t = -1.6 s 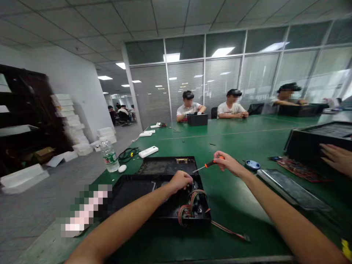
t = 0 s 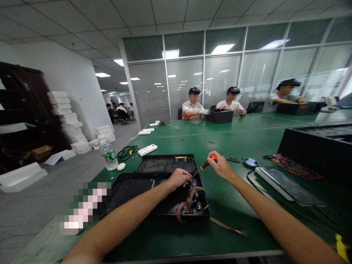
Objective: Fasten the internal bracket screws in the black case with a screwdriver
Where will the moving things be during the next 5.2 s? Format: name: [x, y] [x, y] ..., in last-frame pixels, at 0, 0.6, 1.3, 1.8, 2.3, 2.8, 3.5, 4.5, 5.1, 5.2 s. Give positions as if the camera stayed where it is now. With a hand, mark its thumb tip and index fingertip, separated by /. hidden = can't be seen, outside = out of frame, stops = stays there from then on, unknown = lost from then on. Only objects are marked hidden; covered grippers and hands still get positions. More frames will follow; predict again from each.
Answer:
orange and black screwdriver: [204, 166] [196, 166] [195, 168] [202, 161] [200, 156] [191, 231] [200, 237] [206, 174] [194, 174] [194, 175]
black case with coloured wires: [157, 195] [157, 195] [157, 195] [157, 195] [157, 195] [152, 195] [152, 203] [156, 165] stops
black cover panel with gold bracket: [166, 164] [166, 164] [166, 164] [166, 164] [166, 164] [163, 165] [164, 166] [152, 193] [157, 199] [157, 199]
left hand: [189, 180]/[192, 179] [189, 180]/[193, 179] [188, 181]/[192, 180] [187, 179]/[188, 180] [168, 181]/[170, 183] [164, 173]/[162, 174] [166, 177]/[166, 176] [153, 216]/[148, 216] [157, 183]/[161, 170] [154, 179]/[158, 173]
right hand: [209, 159]/[209, 160] [196, 156]/[202, 157] [193, 162]/[200, 161] [205, 155]/[209, 162] [206, 163]/[203, 162] [185, 226]/[193, 218] [192, 229]/[200, 225] [201, 172]/[201, 169] [192, 174]/[192, 174] [193, 173]/[192, 173]

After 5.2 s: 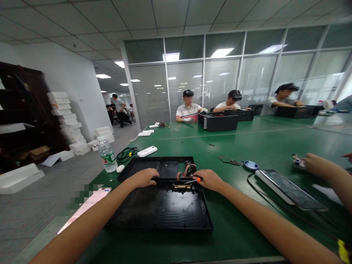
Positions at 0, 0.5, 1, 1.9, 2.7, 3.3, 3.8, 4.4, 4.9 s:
orange and black screwdriver: [197, 180] [193, 177] [199, 168] [200, 169] [203, 159] [208, 170] [204, 173] [203, 174] [200, 173]
left hand: [156, 184]/[160, 178] [161, 183]/[165, 174] [180, 191]/[176, 194] unknown
right hand: [196, 178]/[194, 178] [193, 177]/[193, 174] [202, 172]/[201, 170] [204, 172]/[204, 172] [205, 164]/[206, 164] [208, 160]/[210, 165] [203, 166]/[206, 170] [202, 167]/[206, 171] [202, 166]/[200, 164]

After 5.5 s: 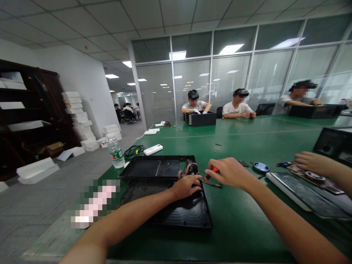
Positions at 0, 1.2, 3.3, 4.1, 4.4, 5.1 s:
orange and black screwdriver: [207, 177] [206, 165] [202, 176] [199, 172] [203, 171] [210, 166]
black case with coloured wires: [159, 168] [159, 168] hidden [162, 203] stops
black cover panel with gold bracket: [163, 205] [162, 206] [168, 167] stops
left hand: [201, 191]/[203, 180] [179, 199]/[189, 195] unknown
right hand: [208, 172]/[212, 171] [202, 174]/[205, 173] [201, 177]/[199, 175] [198, 176]/[199, 177] [202, 173]/[201, 173] [207, 168]/[208, 171]

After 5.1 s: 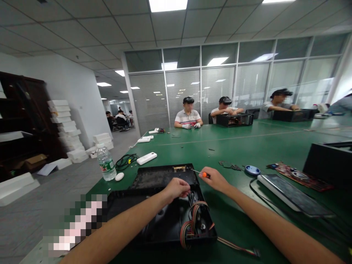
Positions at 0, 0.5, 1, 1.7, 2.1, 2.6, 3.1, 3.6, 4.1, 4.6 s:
orange and black screwdriver: [203, 174] [203, 176] [204, 168] [205, 179] [204, 180] [204, 181] [204, 179] [214, 167] [220, 189] [229, 215]
left hand: [193, 189]/[190, 191] [193, 194]/[193, 196] [192, 194]/[192, 196] [193, 194]/[192, 196] [191, 194]/[192, 196] [191, 193]/[193, 196] [191, 194]/[193, 197] [191, 193]/[192, 196] [164, 201]/[166, 203] [167, 185]/[166, 187]
right hand: [201, 176]/[202, 179] [201, 178]/[202, 180] [213, 172]/[208, 170] [207, 170]/[209, 176] [205, 171]/[208, 177] [207, 172]/[209, 175] [206, 171]/[206, 172] [222, 157]/[223, 158] [199, 197]/[202, 199] [200, 255]/[208, 244]

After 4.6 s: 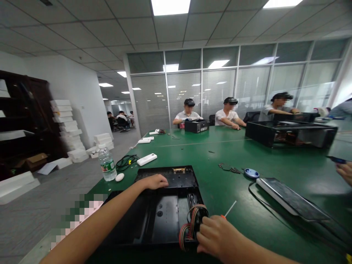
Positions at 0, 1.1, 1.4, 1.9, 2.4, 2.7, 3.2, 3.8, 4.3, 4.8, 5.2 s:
orange and black screwdriver: [225, 216] [208, 180] [214, 176] [207, 186] [209, 184] [202, 175] [208, 171] [211, 174] [209, 176] [203, 178] [201, 181]
black case with coloured wires: [155, 219] [151, 202] [158, 176] stops
black cover panel with gold bracket: [165, 178] [157, 181] [157, 211] [159, 217] [155, 211] stops
left hand: [167, 185]/[166, 188] [152, 206]/[156, 206] [150, 246]/[155, 246] [163, 220]/[160, 205] [153, 191]/[155, 187] [174, 202]/[175, 198] [170, 197]/[171, 201] [191, 193]/[191, 195] [192, 195]/[190, 197] [191, 197]/[191, 198] [190, 196]/[191, 195]
right hand: [197, 253]/[205, 243] [193, 188]/[193, 193] [198, 189]/[197, 187] [194, 191]/[193, 188] [193, 185]/[192, 179] [203, 179]/[198, 177] [204, 174]/[203, 167] [213, 164]/[213, 164] [211, 165]/[212, 164] [205, 172]/[207, 169] [202, 178]/[204, 174]

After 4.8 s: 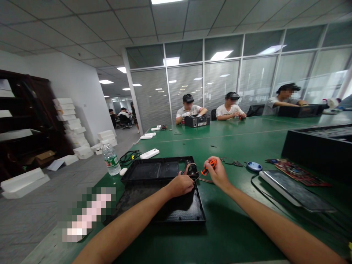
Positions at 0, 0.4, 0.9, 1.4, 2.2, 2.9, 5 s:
orange and black screwdriver: [205, 170] [203, 172] [201, 173] [200, 172] [198, 173] [200, 175] [215, 175]
black case with coloured wires: [159, 169] [159, 169] [159, 169] [159, 169] [159, 169] [159, 169] [151, 178]
left hand: [193, 188]/[193, 190] [192, 188]/[193, 187] [191, 187]/[194, 185] [192, 186]/[195, 185] [192, 187]/[191, 187] [193, 187]/[195, 185] [159, 198]/[159, 196]
right hand: [207, 164]/[209, 161] [204, 170]/[205, 166] [200, 172]/[199, 165] [198, 170]/[199, 170] [197, 168]/[200, 168] [202, 173]/[200, 170] [194, 183]/[195, 183]

